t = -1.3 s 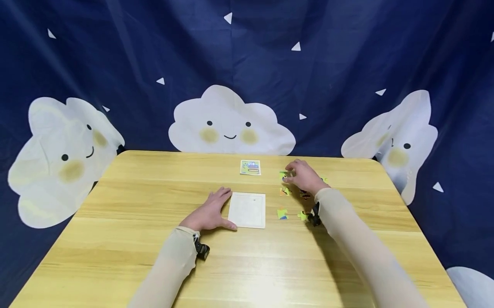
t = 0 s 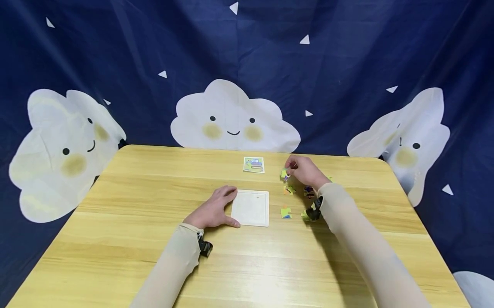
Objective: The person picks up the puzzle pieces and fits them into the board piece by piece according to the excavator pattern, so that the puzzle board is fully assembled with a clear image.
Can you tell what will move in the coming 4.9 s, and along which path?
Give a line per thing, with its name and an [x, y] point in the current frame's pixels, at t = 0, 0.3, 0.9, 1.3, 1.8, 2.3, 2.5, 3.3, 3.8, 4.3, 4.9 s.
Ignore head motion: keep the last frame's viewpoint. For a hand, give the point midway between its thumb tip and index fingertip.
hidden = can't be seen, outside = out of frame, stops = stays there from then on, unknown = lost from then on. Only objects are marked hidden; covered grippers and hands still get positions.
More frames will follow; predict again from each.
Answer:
green corner puzzle piece with yellow excavator arm: [285, 175] [266, 181] [246, 197] stops
right hand: [285, 171] [268, 177] [247, 192] [243, 195] [243, 194] [245, 193] [244, 198] [248, 206] [254, 196] [304, 171] [312, 173]

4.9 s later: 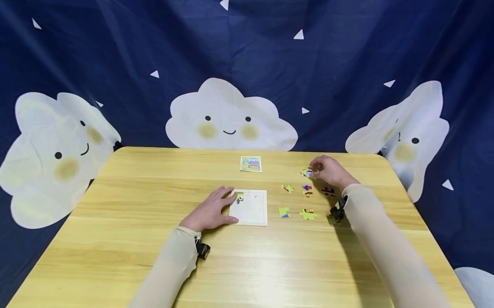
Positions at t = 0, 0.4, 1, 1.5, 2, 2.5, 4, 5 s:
puzzle piece with blue cab window: [307, 173] [307, 172] [307, 172] [305, 174] [290, 178] [276, 183] [249, 197] [248, 196]
right hand: [310, 171] [307, 172] [309, 170] [308, 169] [293, 174] [277, 180] [250, 194] [248, 194]

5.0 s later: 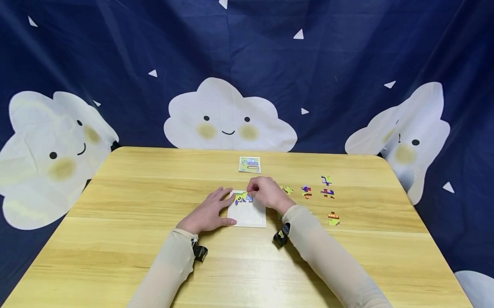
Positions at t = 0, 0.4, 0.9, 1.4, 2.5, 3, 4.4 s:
right hand: [247, 195] [245, 196] [247, 194] [246, 209] [246, 206] [247, 204] [285, 180]

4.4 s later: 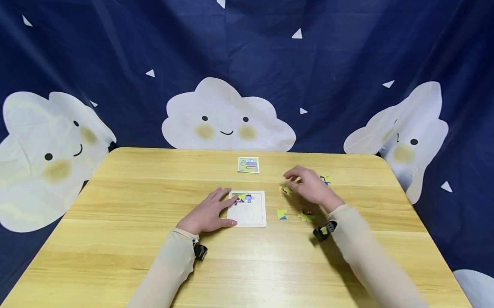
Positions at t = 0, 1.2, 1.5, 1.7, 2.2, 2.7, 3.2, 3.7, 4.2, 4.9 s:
green corner puzzle piece with blue stripe: [326, 180] [326, 180] [325, 179] [326, 179] [327, 180] [303, 185] [285, 190] [265, 197] [257, 198] [256, 198]
right hand: [284, 180] [326, 179] [326, 179] [324, 180] [328, 176] [302, 180] [284, 186] [264, 192] [257, 195] [255, 195]

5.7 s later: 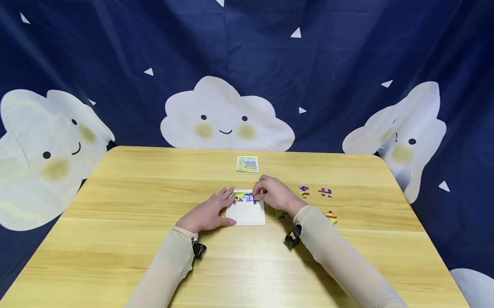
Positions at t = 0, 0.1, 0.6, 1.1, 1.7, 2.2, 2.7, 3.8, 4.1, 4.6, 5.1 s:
green puzzle piece with orange edge: [286, 189] [286, 189] [286, 189] [286, 189] [286, 189] [286, 189] [283, 189] [263, 199] [252, 202] [240, 205] [236, 205]
right hand: [254, 197] [253, 198] [252, 198] [251, 199] [252, 199] [276, 186] [282, 192] [264, 196] [253, 199] [239, 201] [237, 202]

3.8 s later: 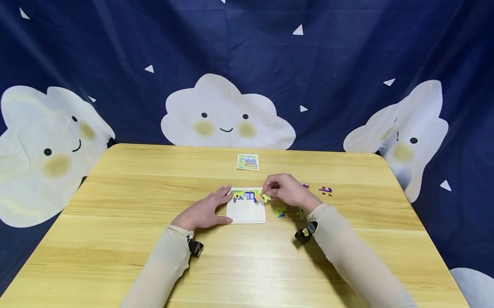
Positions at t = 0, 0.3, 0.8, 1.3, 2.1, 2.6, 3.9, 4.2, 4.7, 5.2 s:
green puzzle piece with orange edge: [263, 198] [252, 201] [240, 203] stops
right hand: [265, 194] [253, 198] [240, 200] [237, 201] [238, 200] [237, 202] [237, 207] [237, 205] [235, 207] [235, 209]

